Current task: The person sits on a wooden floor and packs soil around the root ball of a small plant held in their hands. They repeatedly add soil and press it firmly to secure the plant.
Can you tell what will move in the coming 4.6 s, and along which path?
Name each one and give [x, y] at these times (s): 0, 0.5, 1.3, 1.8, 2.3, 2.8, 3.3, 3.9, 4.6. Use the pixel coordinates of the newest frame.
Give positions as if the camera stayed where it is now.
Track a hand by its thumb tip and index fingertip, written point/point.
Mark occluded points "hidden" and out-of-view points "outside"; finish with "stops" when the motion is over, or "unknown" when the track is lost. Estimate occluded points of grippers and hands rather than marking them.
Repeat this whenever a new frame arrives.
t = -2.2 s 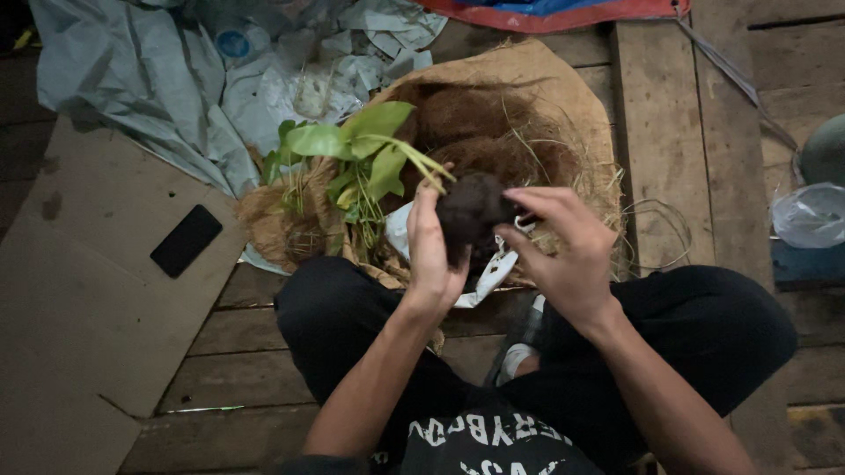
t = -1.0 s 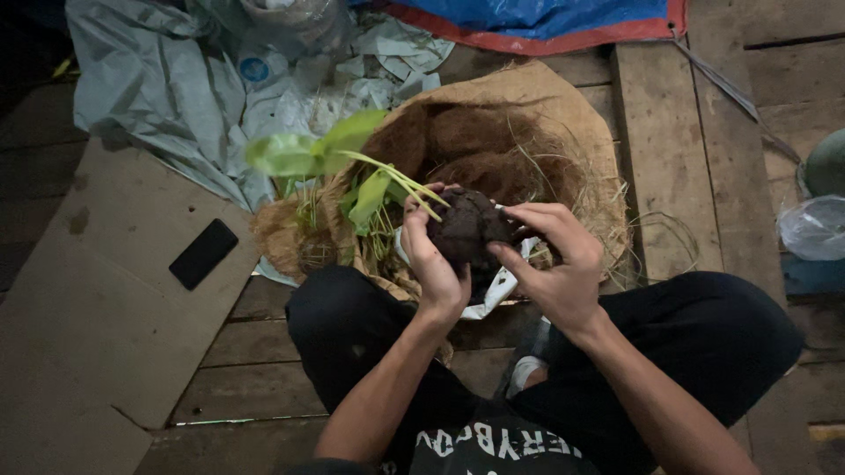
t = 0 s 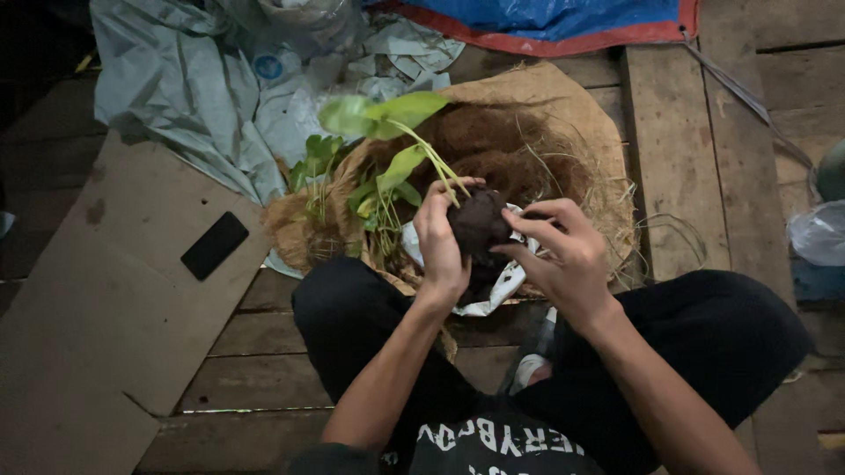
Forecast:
small leafy plant with dark soil root ball: [477, 220] [474, 208] [590, 145] [438, 202] [469, 227] [525, 184] [487, 217] [488, 218] [484, 227]
left hand: [444, 193]/[469, 183] [436, 182]/[457, 171] [550, 88]/[540, 78] [408, 173]/[430, 171] [445, 188]/[468, 194] [474, 153]/[497, 140] [443, 178]/[465, 169] [454, 190]/[475, 187] [453, 197]/[472, 193]
right hand: [499, 246]/[507, 214] [504, 228]/[503, 190] [628, 186]/[656, 140] [473, 219]/[469, 190] [503, 252]/[496, 221] [582, 212]/[572, 154] [518, 238]/[517, 200] [514, 238]/[514, 206] [503, 242]/[517, 198]

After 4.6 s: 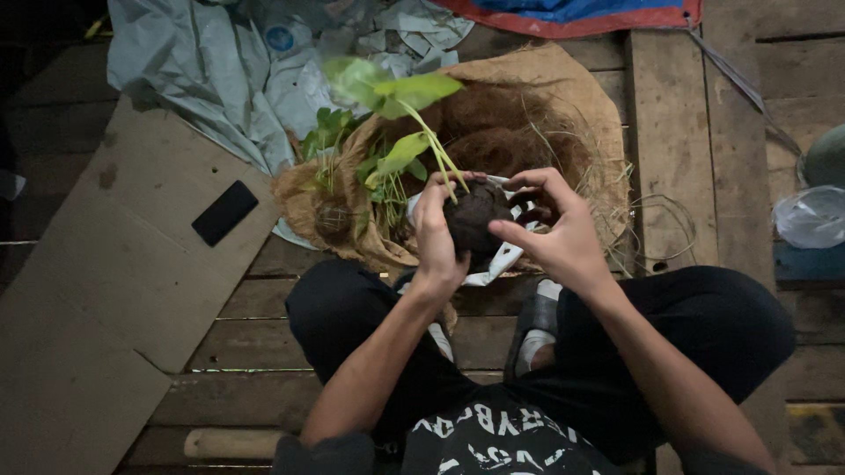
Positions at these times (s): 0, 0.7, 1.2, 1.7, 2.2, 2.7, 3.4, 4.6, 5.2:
small leafy plant with dark soil root ball: [475, 215] [470, 214] [475, 216] [466, 212] [461, 212] [462, 217] [479, 206] [502, 167] [490, 166]
left hand: [445, 183]/[465, 180] [440, 182]/[462, 176] [440, 188]/[462, 177] [433, 183]/[454, 178] [428, 186]/[448, 177] [432, 188]/[458, 172] [443, 172]/[467, 164] [461, 123]/[489, 113] [452, 124]/[480, 120]
right hand: [494, 231]/[511, 186] [494, 220]/[505, 160] [484, 239]/[502, 161] [487, 237]/[506, 158] [494, 240]/[496, 179] [490, 239]/[486, 194] [503, 228]/[502, 180] [525, 193]/[536, 128] [513, 193]/[518, 130]

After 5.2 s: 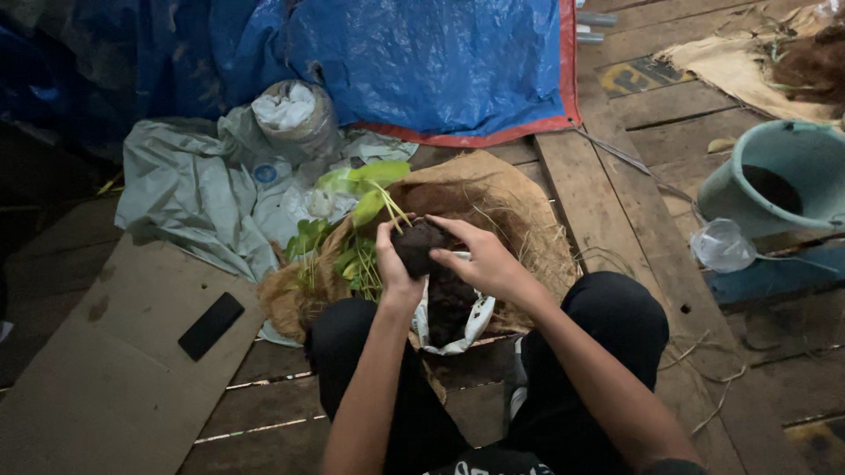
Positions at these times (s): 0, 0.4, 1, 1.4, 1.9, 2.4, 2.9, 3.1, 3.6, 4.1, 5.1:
small leafy plant with dark soil root ball: [419, 244] [413, 249] [415, 249] [436, 256] [454, 257] [479, 258] [485, 248] [483, 254] [475, 273] [461, 274] [425, 248]
left hand: [389, 221]/[409, 216] [379, 225]/[402, 221] [380, 228]/[406, 222] [401, 225]/[428, 224] [426, 230]/[446, 227] [451, 229]/[469, 229] [458, 218]/[474, 217] [458, 224]/[474, 223] [453, 243]/[470, 240] [433, 244]/[451, 242] [397, 222]/[418, 215]
right hand: [433, 257]/[429, 215] [427, 264]/[424, 217] [431, 266]/[434, 219] [451, 283]/[457, 228] [473, 283]/[477, 239] [494, 280]/[489, 232] [507, 273]/[497, 218] [511, 282]/[501, 227] [499, 297]/[495, 249] [488, 292]/[475, 247] [444, 260]/[432, 235]

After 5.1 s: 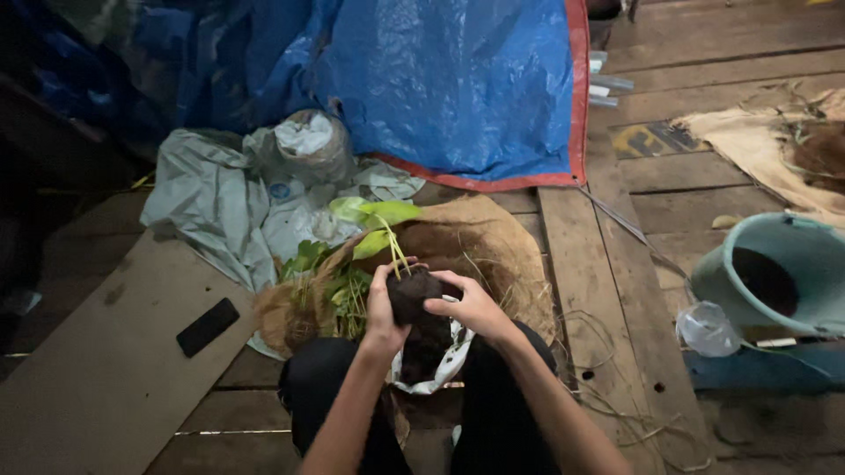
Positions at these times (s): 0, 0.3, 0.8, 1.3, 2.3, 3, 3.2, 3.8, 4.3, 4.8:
small leafy plant with dark soil root ball: [413, 292] [413, 294] [420, 286] [413, 277] [420, 274] [417, 274] [413, 276] [417, 283] [441, 282] [446, 283]
left hand: [391, 264]/[412, 259] [386, 270]/[404, 263] [397, 267]/[405, 261] [390, 246]/[406, 246] [403, 252]/[420, 250] [400, 253]/[417, 252] [397, 255]/[413, 253] [398, 257]/[415, 256] [429, 257]/[444, 259] [431, 256]/[445, 260]
right hand: [428, 307]/[422, 280] [424, 299]/[416, 280] [441, 288]/[416, 272] [423, 290]/[426, 269] [421, 283]/[434, 264] [418, 285]/[446, 248] [409, 291]/[425, 242] [411, 296]/[418, 237] [441, 296]/[454, 252] [444, 299]/[458, 252]

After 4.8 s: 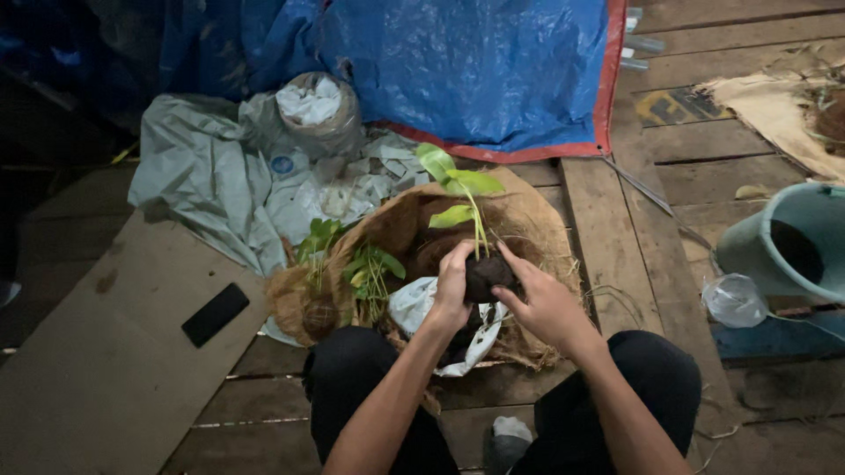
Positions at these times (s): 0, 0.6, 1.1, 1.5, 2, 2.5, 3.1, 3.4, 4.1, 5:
small leafy plant with dark soil root ball: [488, 274] [486, 271] [481, 271] [473, 268] [475, 265] [472, 259] [464, 264] [459, 266] [427, 266] [450, 270]
left hand: [468, 246]/[483, 249] [466, 245]/[481, 247] [459, 243]/[473, 245] [449, 242]/[466, 244] [447, 243]/[466, 237] [438, 237]/[457, 232] [432, 238]/[454, 235] [425, 241]/[449, 236] [387, 248]/[406, 238] [419, 246]/[440, 242]
right hand: [493, 292]/[502, 242] [491, 286]/[495, 240] [486, 284]/[485, 239] [478, 278]/[482, 227] [489, 273]/[476, 229] [482, 261]/[492, 220] [496, 270]/[499, 238] [496, 273]/[499, 249] [481, 275]/[483, 265] [480, 244]/[470, 225]

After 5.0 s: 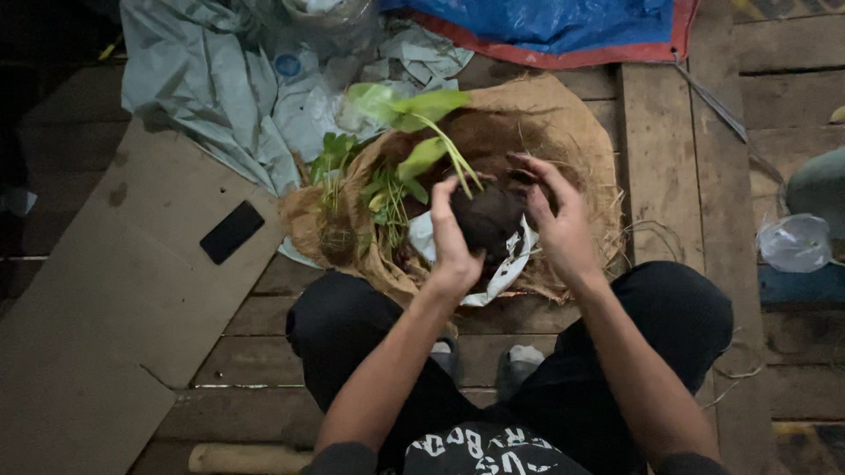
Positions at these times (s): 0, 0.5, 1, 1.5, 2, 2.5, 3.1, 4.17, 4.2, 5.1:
small leafy plant with dark soil root ball: [486, 216] [510, 215] [508, 221] [523, 219] [509, 238] [496, 225] [484, 234] [508, 230] [508, 229] [502, 217]
left hand: [450, 183]/[476, 179] [480, 184]/[503, 185] [476, 189]/[495, 175] [487, 185]/[511, 159] [465, 195]/[478, 175] [458, 193]/[481, 170] [444, 202]/[469, 179] [471, 194]/[486, 161] [472, 193]/[489, 160] [450, 193]/[487, 164]
right hand: [530, 190]/[517, 162] [540, 175]/[504, 168] [529, 181]/[494, 196] [565, 174]/[516, 172] [532, 194]/[494, 213] [522, 187]/[497, 188] [500, 204]/[483, 205] [520, 203]/[499, 199] [520, 204]/[500, 199] [487, 232]/[503, 177]

